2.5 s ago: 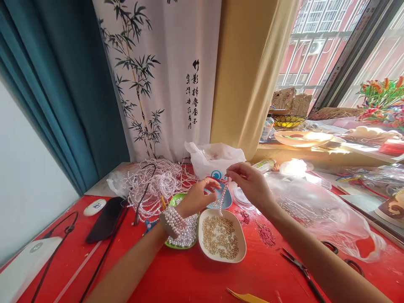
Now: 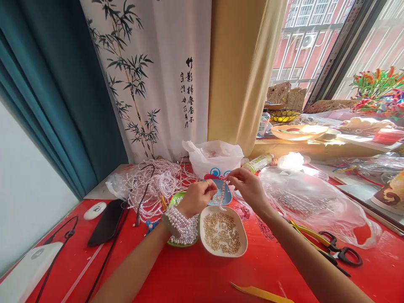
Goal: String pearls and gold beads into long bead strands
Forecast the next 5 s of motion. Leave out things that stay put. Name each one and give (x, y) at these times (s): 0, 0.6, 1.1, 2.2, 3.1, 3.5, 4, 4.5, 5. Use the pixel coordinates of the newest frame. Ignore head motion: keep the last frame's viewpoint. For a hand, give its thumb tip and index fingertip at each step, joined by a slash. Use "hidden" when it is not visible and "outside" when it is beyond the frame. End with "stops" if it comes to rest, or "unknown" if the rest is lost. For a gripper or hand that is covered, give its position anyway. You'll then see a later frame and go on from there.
short pearl and gold bead strand: (223, 193) (221, 195) (221, 201) (215, 209) (221, 206) (221, 204) (220, 214) (223, 203) (222, 210)
left hand: (215, 192)/(217, 193) (219, 193)/(219, 195) (222, 195)/(225, 192) (224, 190)/(226, 191) (224, 196)/(226, 196) (223, 194)/(223, 194) (226, 197)/(220, 194) (227, 197)/(227, 195) (227, 195)/(226, 191)
right hand: (229, 177)/(228, 179) (227, 185)/(225, 188) (229, 187)/(228, 189) (233, 190)/(231, 189) (230, 192)/(230, 195) (245, 183)/(241, 183) (225, 214)/(218, 204) (226, 207)/(225, 212) (227, 216)/(223, 221)

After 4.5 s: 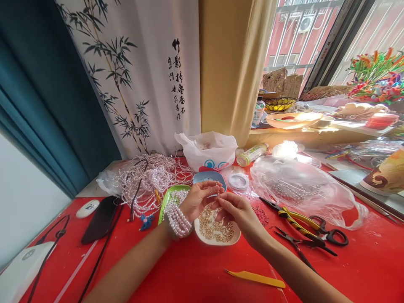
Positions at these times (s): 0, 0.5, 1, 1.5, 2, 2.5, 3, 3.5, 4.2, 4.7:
short pearl and gold bead strand: (216, 194) (215, 201) (213, 205) (216, 212) (228, 205) (226, 209) (223, 214) stops
left hand: (219, 188)/(220, 186) (219, 186)/(218, 183) (223, 189)/(221, 186) (229, 198)/(229, 191) (232, 205)/(232, 198) (227, 206)/(235, 202) (232, 203)/(232, 207) (231, 205)/(231, 206) (233, 205)/(232, 206) (230, 205)/(228, 206)
right hand: (219, 198)/(218, 203) (220, 206)/(216, 212) (222, 212)/(218, 217) (236, 200)/(223, 185) (239, 192)/(236, 194) (244, 190)/(241, 192) stops

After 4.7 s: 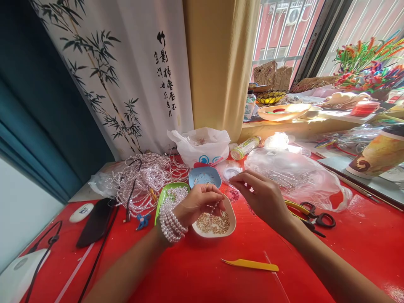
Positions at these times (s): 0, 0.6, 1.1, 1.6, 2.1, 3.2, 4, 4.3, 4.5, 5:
short pearl and gold bead strand: (214, 207) (214, 207) (213, 200) (217, 196) (216, 198) (221, 200) (219, 210) stops
left hand: (223, 197)/(221, 198) (220, 196)/(219, 198) (219, 188)/(218, 188) (219, 190)/(219, 189) (222, 191)/(224, 189) (225, 191)/(232, 193) (225, 201)/(226, 207) (226, 201)/(229, 203) (225, 201)/(227, 205) (225, 201)/(231, 203)
right hand: (235, 182)/(233, 185) (234, 181)/(232, 185) (217, 207)/(211, 202) (221, 205)/(215, 202) (226, 209)/(218, 204) (233, 191)/(221, 183) (236, 196)/(231, 197) stops

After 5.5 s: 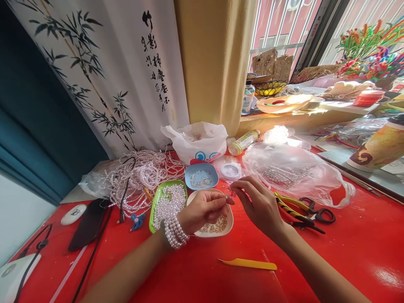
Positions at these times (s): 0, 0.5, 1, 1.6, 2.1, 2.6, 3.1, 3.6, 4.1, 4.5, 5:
short pearl and gold bead strand: (223, 205) (208, 208) (216, 205) (211, 205) (212, 204) (211, 204) (209, 211) (221, 204) (210, 204) stops
left hand: (228, 198)/(234, 204) (216, 187)/(219, 189) (219, 189)/(221, 194) (221, 195)/(228, 199) (221, 191)/(229, 199) (221, 196)/(228, 202) (218, 201)/(221, 205) (225, 198)/(230, 198) (218, 187)/(218, 186) stops
right hand: (237, 188)/(232, 189) (220, 216)/(211, 213) (222, 218)/(227, 234) (228, 192)/(215, 185) (232, 194)/(224, 192) (233, 196)/(226, 193) (232, 197)/(225, 196) (235, 190)/(229, 187) (214, 205)/(214, 211) (217, 202)/(214, 206) (218, 211)/(211, 212)

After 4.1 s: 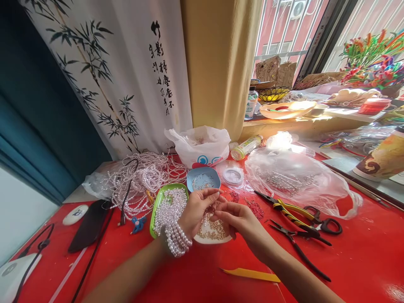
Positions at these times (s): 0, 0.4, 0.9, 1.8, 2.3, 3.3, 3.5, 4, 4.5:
short pearl and gold bead strand: (212, 210) (210, 208) (210, 211) (214, 209) (214, 213) (222, 210) (222, 211) (216, 206) (213, 217)
left hand: (221, 193)/(220, 192) (218, 191)/(218, 191) (219, 192)/(219, 192) (222, 194)/(221, 199) (222, 202)/(230, 209) (227, 203)/(230, 206) (227, 201)/(229, 205) (220, 193)/(222, 195) (224, 197)/(224, 200)
right hand: (216, 211)/(216, 218) (219, 208)/(216, 212) (220, 218)/(213, 219) (230, 198)/(230, 201) (235, 198)/(232, 201) (237, 196)/(233, 198) (236, 196)/(233, 198) (217, 224)/(211, 222) (219, 234)/(220, 249)

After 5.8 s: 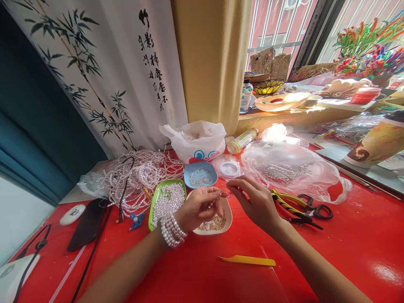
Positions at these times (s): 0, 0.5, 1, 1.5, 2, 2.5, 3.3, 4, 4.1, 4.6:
short pearl and gold bead strand: (213, 203) (213, 205) (213, 205) (211, 198) (209, 193) (205, 192) (202, 185) stops
yellow tweezers: (248, 260) (248, 260) (248, 260) (248, 260) (225, 246) (226, 180) (212, 175) (212, 177) stops
left hand: (220, 192)/(224, 197) (218, 197)/(221, 198) (219, 197)/(220, 201) (215, 186)/(218, 186) (213, 182)/(217, 183) (210, 179)/(213, 180) (207, 174)/(209, 176) (209, 177)/(210, 180) stops
right hand: (233, 187)/(228, 189) (232, 190)/(226, 190) (230, 190)/(226, 190) (238, 239)/(242, 232) (226, 245)/(230, 249) (228, 183)/(225, 186) (218, 174)/(219, 177) (217, 177)/(217, 180) stops

